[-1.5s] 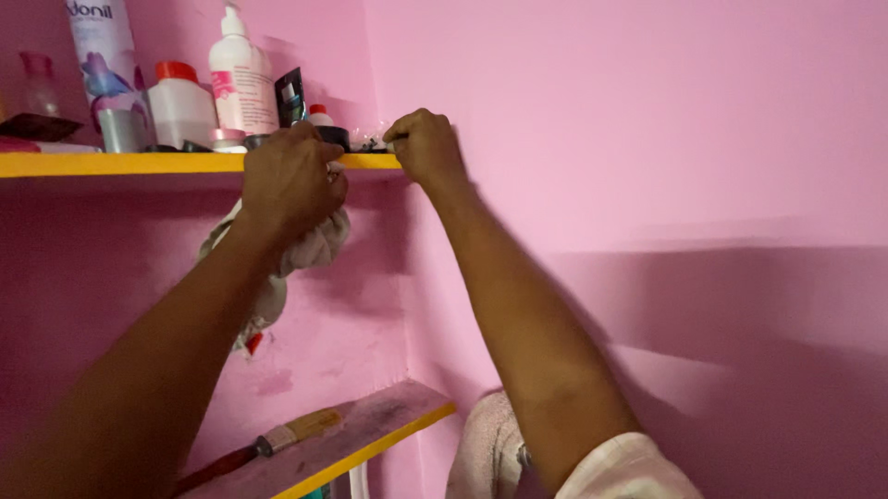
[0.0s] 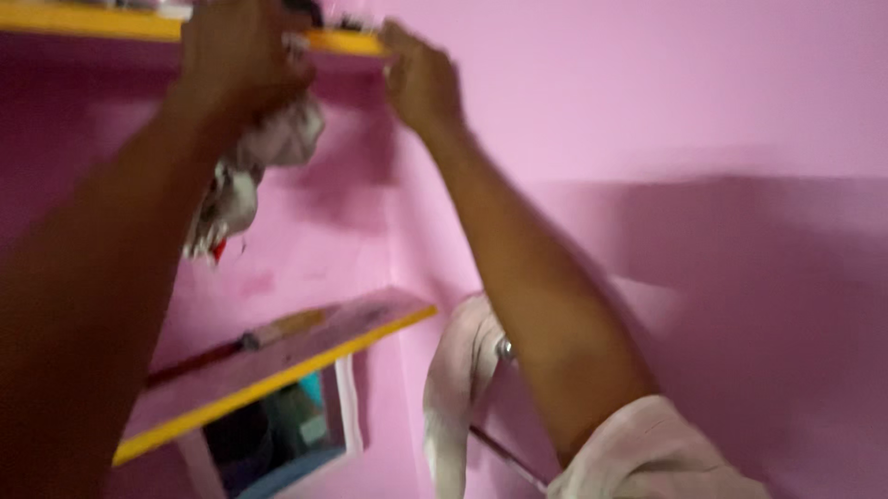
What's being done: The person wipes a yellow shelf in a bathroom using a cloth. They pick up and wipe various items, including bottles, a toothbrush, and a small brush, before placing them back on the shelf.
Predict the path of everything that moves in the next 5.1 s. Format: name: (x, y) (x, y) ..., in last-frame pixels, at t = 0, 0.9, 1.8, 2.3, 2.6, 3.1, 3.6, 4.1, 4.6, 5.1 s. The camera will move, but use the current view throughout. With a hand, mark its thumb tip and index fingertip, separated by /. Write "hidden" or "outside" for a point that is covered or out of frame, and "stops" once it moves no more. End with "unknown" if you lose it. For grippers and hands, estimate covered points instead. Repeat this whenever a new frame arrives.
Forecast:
crumpled off-white cloth: (261, 155) (165, 462) (139, 470) outside outside outside outside outside outside outside
paintbrush with dark red handle: (247, 342) (242, 343) (316, 296) (130, 361) (142, 344) (134, 354) (169, 336) (182, 326) (114, 355) (159, 329)
left hand: (305, 68)/(302, 27) (145, 391)/(141, 382) (105, 407)/(116, 396) outside/(8, 489) outside (36, 440)/(39, 434) (5, 464)/(47, 436) (34, 463)/(43, 458) (20, 486)/(23, 426) (52, 489)/(54, 475)
right hand: (399, 55)/(385, 23) (202, 382)/(188, 350) (303, 297)/(311, 294) (114, 349)/(131, 349) (129, 334)/(147, 337) (108, 361)/(123, 365) (145, 336)/(159, 341) (157, 324)/(172, 327) (99, 356)/(126, 354) (144, 329)/(159, 336)

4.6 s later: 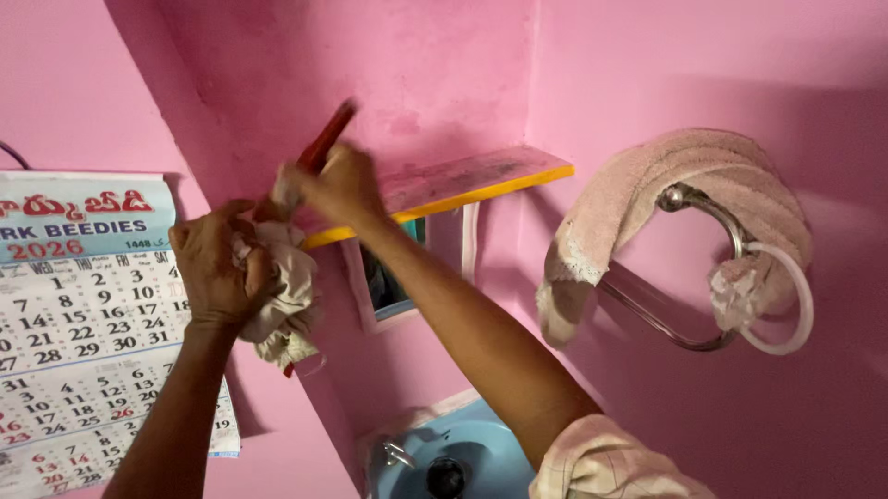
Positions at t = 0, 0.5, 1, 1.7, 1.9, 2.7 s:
crumpled off-white cloth: (283, 294) (282, 313) (286, 314) (300, 322) (302, 322) (295, 326)
paintbrush with dark red handle: (305, 166) (338, 151) (348, 140) (342, 160) (294, 181) (345, 158)
left hand: (252, 249)/(251, 207) (270, 258)/(270, 249) (266, 274)/(271, 255) (279, 256)/(277, 248) (279, 259)/(280, 251) (264, 270)/(261, 270)
right hand: (293, 169)/(310, 172) (323, 153)/(334, 162) (340, 134)/(350, 144) (333, 154)/(342, 159) (278, 184)/(295, 182) (329, 154)/(337, 164)

